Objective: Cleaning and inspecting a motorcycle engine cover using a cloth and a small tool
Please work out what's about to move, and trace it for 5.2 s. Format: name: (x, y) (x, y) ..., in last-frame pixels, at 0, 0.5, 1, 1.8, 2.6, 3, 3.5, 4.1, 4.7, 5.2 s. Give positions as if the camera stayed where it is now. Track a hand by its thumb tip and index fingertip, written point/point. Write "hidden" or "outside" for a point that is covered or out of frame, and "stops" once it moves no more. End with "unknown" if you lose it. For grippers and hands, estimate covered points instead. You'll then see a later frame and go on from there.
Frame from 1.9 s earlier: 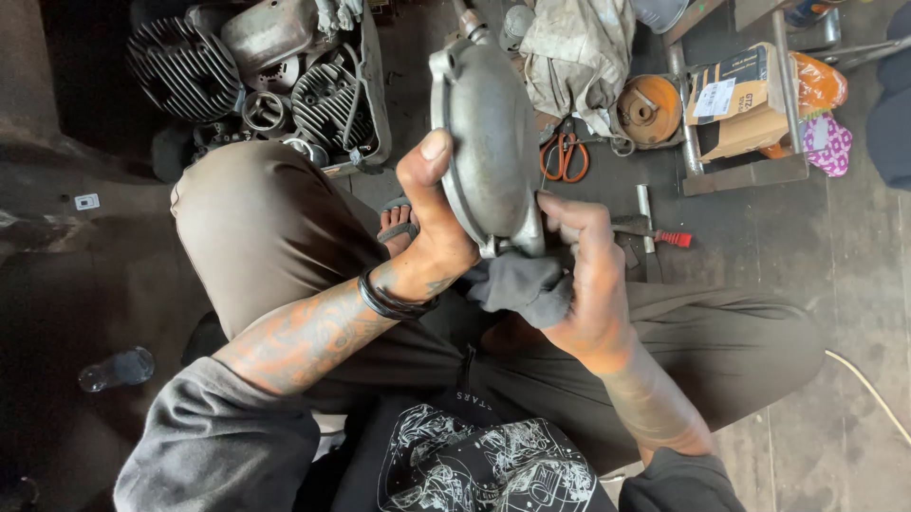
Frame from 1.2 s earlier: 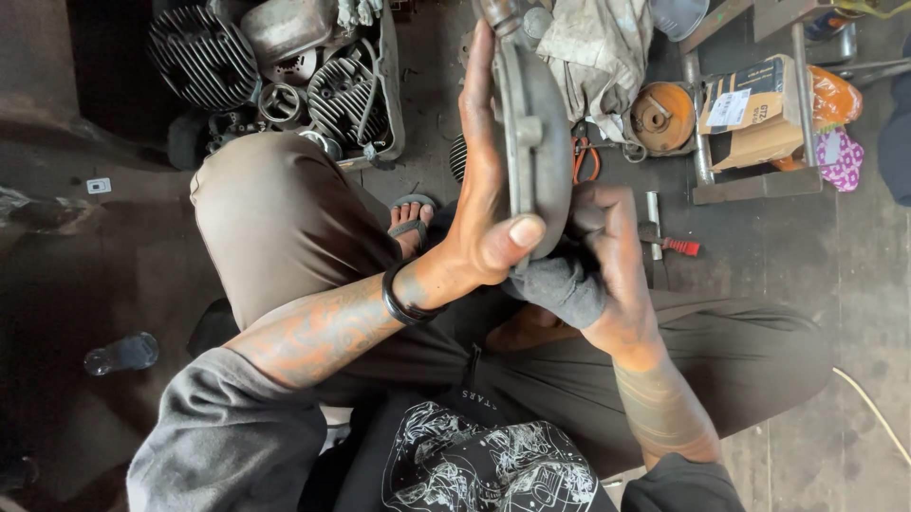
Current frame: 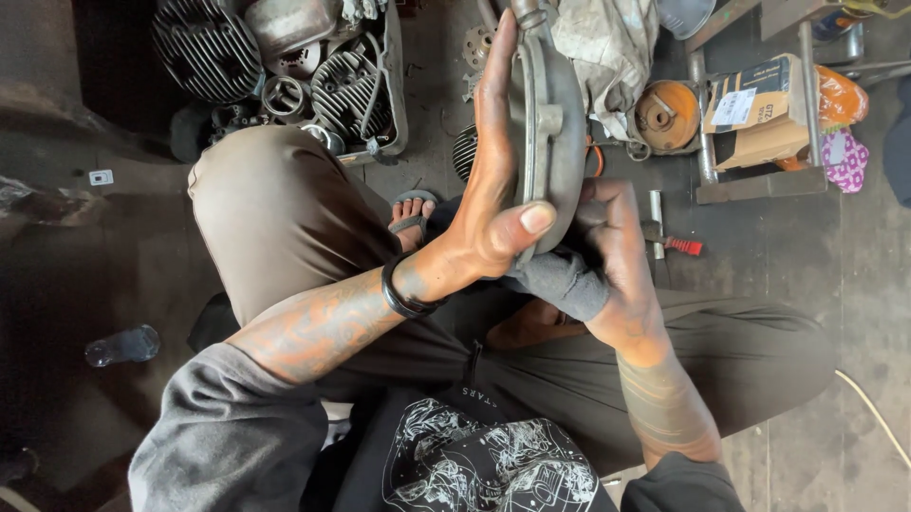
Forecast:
silver domed engine cover: (549, 135) (571, 145) (560, 138) (534, 129) (557, 131) (589, 155) (534, 116) (521, 114) (522, 122) (533, 123)
dark blue-grey cloth: (559, 282) (556, 284) (561, 281) (555, 277) (556, 284) (564, 297) (547, 277) (542, 268) (547, 265) (559, 265)
left hand: (539, 216)/(505, 30) (579, 236)/(524, 43) (559, 209)/(519, 32) (514, 151)/(507, 15) (567, 228)/(512, 27) (588, 276)/(566, 50) (556, 224)/(471, 20) (560, 170)/(450, 17) (555, 160)/(454, 34) (572, 167)/(462, 25)
right hand: (532, 264)/(572, 207) (538, 254)/(580, 217) (535, 267)/(576, 212) (555, 256)/(608, 235) (538, 248)/(557, 184) (554, 243)/(577, 180) (532, 253)/(570, 215) (535, 247)/(569, 207) (553, 241)/(570, 207) (544, 249)/(567, 202)

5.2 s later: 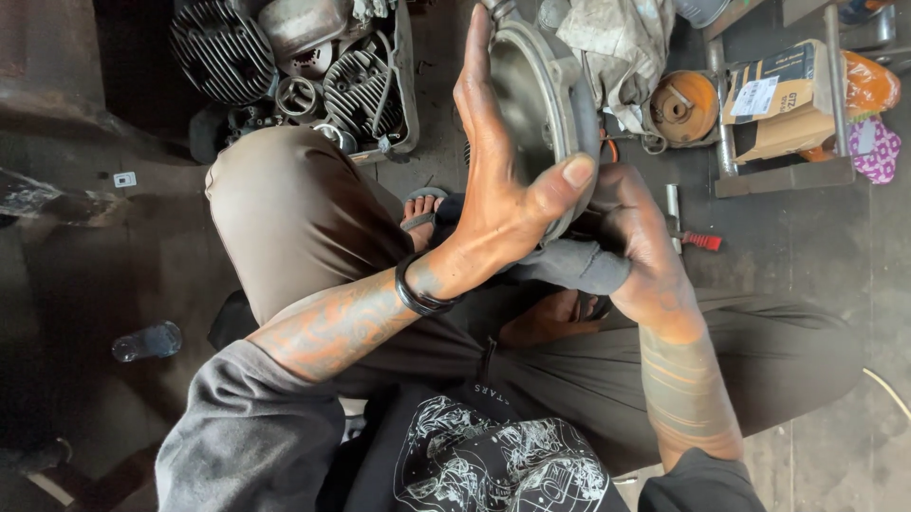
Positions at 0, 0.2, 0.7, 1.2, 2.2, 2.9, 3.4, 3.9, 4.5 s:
silver domed engine cover: (544, 121) (548, 124) (545, 135) (548, 133) (556, 132) (537, 136) (531, 149) (523, 143) (521, 134)
dark blue-grey cloth: (572, 265) (563, 269) (563, 268) (565, 274) (566, 268) (551, 273) (546, 280) (537, 274) (547, 264)
left hand: (584, 165)/(472, 23) (594, 184)/(480, 30) (574, 144)/(490, 40) (591, 169)/(483, 39) (596, 203)/(491, 47) (541, 214)/(478, 32) (507, 203)/(522, 55) (484, 172)/(503, 79) (494, 173)/(477, 33)
right hand: (556, 248)/(580, 200) (545, 252)/(576, 204) (574, 238)/(595, 212) (549, 259)/(580, 207) (554, 245)/(596, 177) (534, 262)/(584, 210) (541, 264)/(592, 196) (552, 254)/(578, 198) (570, 229)/(581, 192)

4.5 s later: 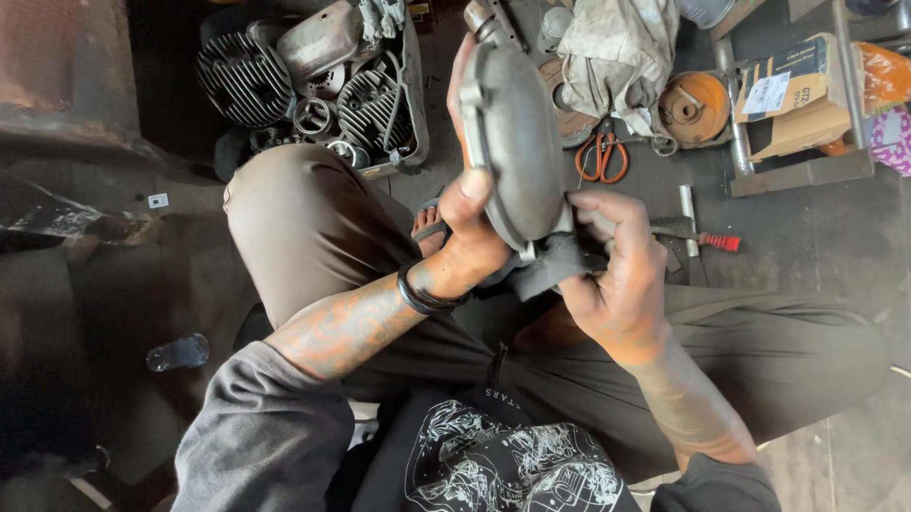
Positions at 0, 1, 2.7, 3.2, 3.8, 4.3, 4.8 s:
silver domed engine cover: (512, 142) (495, 137) hidden hidden (225, 171) (246, 165) (371, 74)
dark blue-grey cloth: (545, 266) (548, 285) (509, 270) stops
thin wire tool with frayed brush tip: (581, 181) (581, 181) (581, 181) (592, 176) (551, 164) (545, 169) (585, 210)
left hand: (484, 180)/(469, 51) (407, 106)/(471, 87) unknown
right hand: (568, 232)/(575, 195) (571, 267)/(594, 232) (606, 204)/(613, 192) (583, 197)/(590, 197) (550, 187)/(551, 180) (569, 183)/(570, 162) (590, 192)/(591, 181)

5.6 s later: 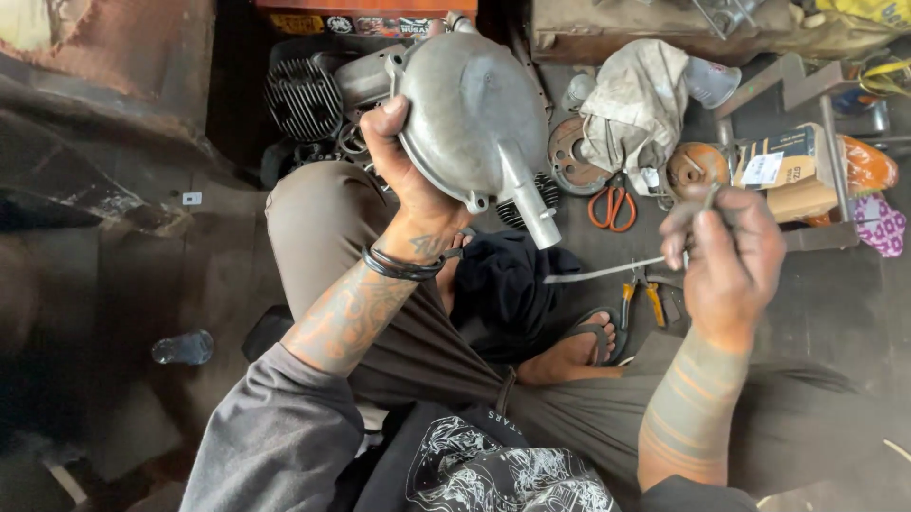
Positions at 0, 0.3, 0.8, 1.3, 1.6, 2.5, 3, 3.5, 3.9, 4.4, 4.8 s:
silver domed engine cover: (473, 124) (482, 130) (511, 156) (506, 155) (506, 155) (513, 162) (515, 166) (513, 170) (508, 156) (496, 145) (502, 157)
thin wire tool with frayed brush tip: (648, 262) (593, 262) (542, 233) (535, 236) (534, 235) (538, 236) (540, 235) (536, 240) (529, 232) (527, 223) (533, 228)
left hand: (395, 104)/(444, 32) (412, 109)/(451, 43) (461, 118)/(495, 76) (466, 124)/(491, 80) (472, 127)/(491, 80) (488, 139)/(493, 84) (494, 138)/(491, 86) (502, 149)/(492, 85) (488, 144)/(478, 75) (479, 132)/(464, 68) (474, 130)/(472, 69)
right hand: (700, 213)/(690, 202) (614, 236)/(607, 225) (567, 239)/(550, 222) (552, 240)/(541, 223) (547, 240)/(537, 224) (547, 238)/(544, 231) (554, 237)/(556, 232) (546, 243)/(549, 237) (541, 234)/(541, 231) (539, 227)/(537, 223) (548, 230)/(537, 222)

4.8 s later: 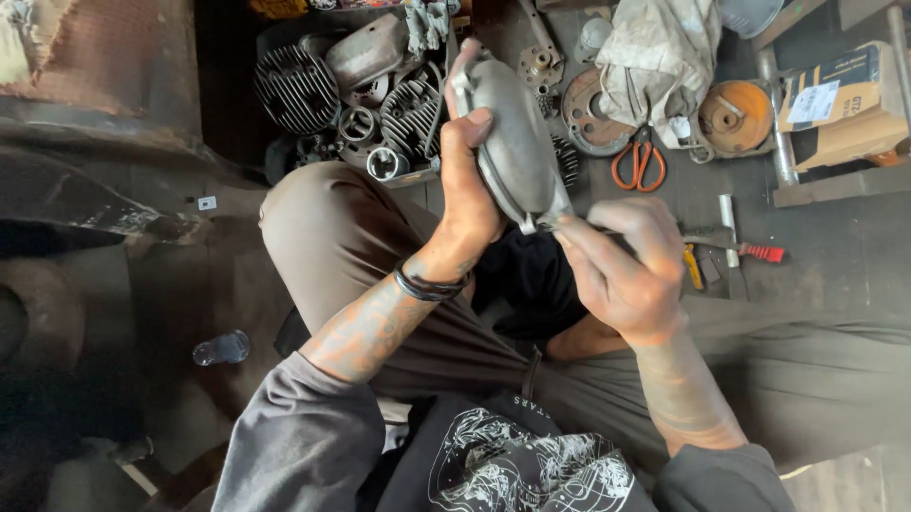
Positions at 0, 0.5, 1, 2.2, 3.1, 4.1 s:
silver domed engine cover: (510, 142) (520, 149) (523, 150) (488, 132) (492, 131) (503, 134)
thin wire tool with frayed brush tip: (549, 225) (548, 235) (539, 232) (577, 247) (541, 237) (526, 237)
left hand: (476, 115)/(468, 39) (495, 121)/(499, 53) (495, 120)/(498, 51) (424, 129)/(442, 33) (485, 151)/(429, 29) (507, 141)/(466, 27)
right hand: (567, 227)/(553, 218) (555, 236)/(548, 229) (556, 232)/(553, 231) (594, 255)/(601, 242) (559, 242)/(553, 233) (547, 243)/(540, 234)

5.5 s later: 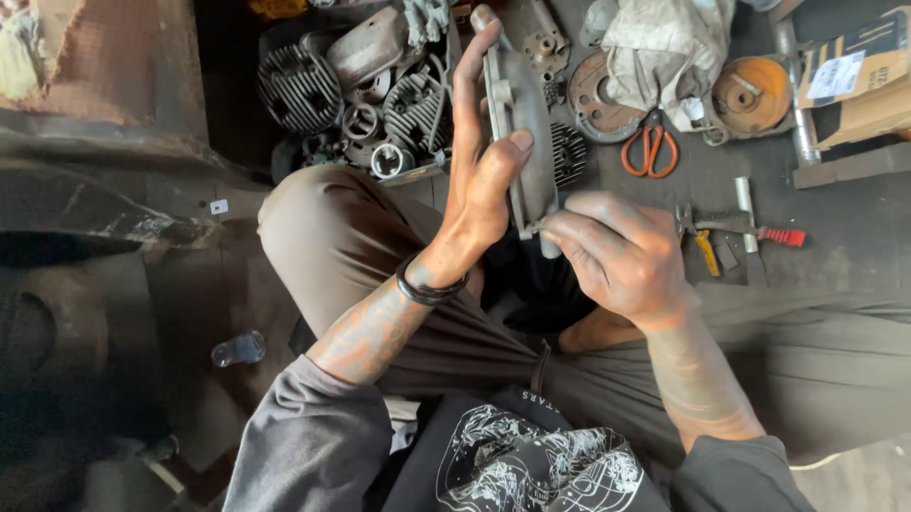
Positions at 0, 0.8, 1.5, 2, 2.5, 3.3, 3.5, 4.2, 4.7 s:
silver domed engine cover: (521, 139) (525, 142) (529, 137) (526, 145) (511, 133) (535, 153) (537, 153) stops
thin wire tool with frayed brush tip: (535, 228) (552, 201) (542, 236) (543, 233) (676, 292) (633, 301) (608, 308) (548, 244) (559, 241)
left hand: (524, 141)/(497, 33) (506, 149)/(506, 31) (526, 143)/(506, 45) (528, 151)/(503, 51) (441, 126)/(508, 86) (447, 151)/(527, 121) (460, 153)/(538, 123) (521, 133)/(521, 65) (542, 140)/(519, 52)
right hand: (552, 233)/(546, 222) (531, 239)/(537, 232) (567, 240)/(557, 234) (558, 238)/(554, 233) (714, 241)/(727, 236) (654, 309)/(666, 286) (618, 307)/(633, 296) (562, 249)/(562, 237) (572, 243)/(571, 234)

